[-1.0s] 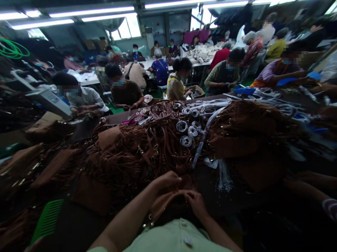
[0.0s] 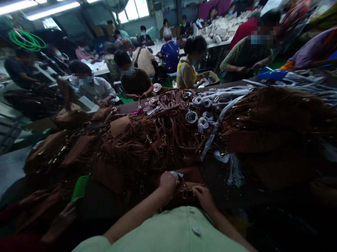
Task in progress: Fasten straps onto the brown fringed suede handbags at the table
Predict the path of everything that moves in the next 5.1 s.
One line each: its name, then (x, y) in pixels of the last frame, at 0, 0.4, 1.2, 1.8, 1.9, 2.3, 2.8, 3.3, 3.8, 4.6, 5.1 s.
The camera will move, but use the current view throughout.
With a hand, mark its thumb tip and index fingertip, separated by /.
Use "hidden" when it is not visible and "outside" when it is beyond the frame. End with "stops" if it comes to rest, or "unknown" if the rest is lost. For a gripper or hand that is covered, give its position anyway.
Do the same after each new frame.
brown fringed suede handbag: (185, 181) (180, 186) (178, 183) stops
coiled strap in clear wrap: (175, 177) (164, 185) stops
left hand: (178, 181)/(174, 177) (186, 188)/(187, 184) (189, 186)/(190, 184) (191, 188)/(191, 187) (191, 187)/(192, 186) (190, 184)/(191, 184) (191, 183)/(192, 183) (194, 184)/(195, 183) (192, 186)/(192, 181) (193, 188)/(192, 183) (191, 190)/(192, 187)
right hand: (193, 189)/(191, 191) (192, 190)/(191, 192) (192, 188)/(191, 191) (192, 191)/(191, 192) (192, 191)/(193, 191) (195, 191)/(193, 184) (200, 177)/(200, 175) (195, 184)/(194, 185) (194, 185)/(194, 187) (194, 187)/(193, 189) (192, 189)/(194, 195)

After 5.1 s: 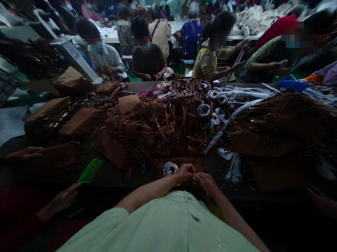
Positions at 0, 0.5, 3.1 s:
left hand: (193, 176)/(195, 174) (172, 170)/(178, 168) (167, 184)/(164, 188)

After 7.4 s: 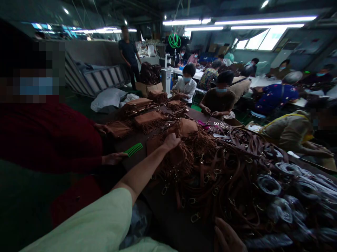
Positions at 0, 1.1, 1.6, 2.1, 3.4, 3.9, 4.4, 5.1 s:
brown fringed suede handbag: (166, 147) (240, 250) outside outside (211, 232) (213, 232) (214, 243) outside
left hand: (179, 140)/(177, 138) outside outside outside outside unknown
right hand: (216, 227)/(216, 218) outside outside unknown

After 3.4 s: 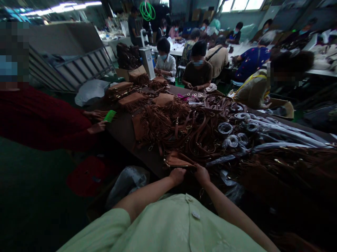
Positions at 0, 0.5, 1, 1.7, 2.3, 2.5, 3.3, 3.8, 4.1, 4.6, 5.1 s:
brown fringed suede handbag: (180, 162) (181, 161) (180, 165) (186, 171) (183, 169) (181, 168) (174, 163) (174, 161) (173, 161) (177, 166) (179, 167)
coiled strap in clear wrap: (231, 141) (231, 141) (231, 141) (231, 141) (231, 141) (231, 141) (231, 141) (231, 141) (231, 141) (233, 140) (214, 147)
right hand: (197, 172)/(193, 167) (200, 174)/(194, 166) (198, 173)/(193, 168) (218, 177)/(218, 180) (218, 177)/(217, 178) (219, 171)/(219, 171) (185, 173)/(183, 176) (183, 172)/(183, 174) (183, 170)/(181, 171) (188, 175)/(184, 175) (189, 174)/(185, 174)

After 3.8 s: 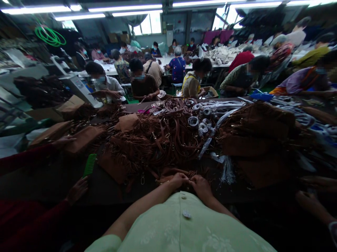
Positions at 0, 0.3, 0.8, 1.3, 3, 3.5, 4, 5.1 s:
brown fringed suede handbag: (176, 176) (175, 177) (181, 179) (183, 178) (188, 178) (189, 177) (189, 178) (191, 181)
coiled strap in clear wrap: (203, 128) (203, 128) (204, 127) (196, 140) (168, 176) stops
left hand: (190, 181)/(188, 181) (187, 176)/(188, 177) (202, 131)/(203, 131) (198, 143)/(198, 140) (188, 178)/(188, 180) (187, 176)/(188, 176) (187, 180)/(189, 178) (189, 179)/(190, 175)

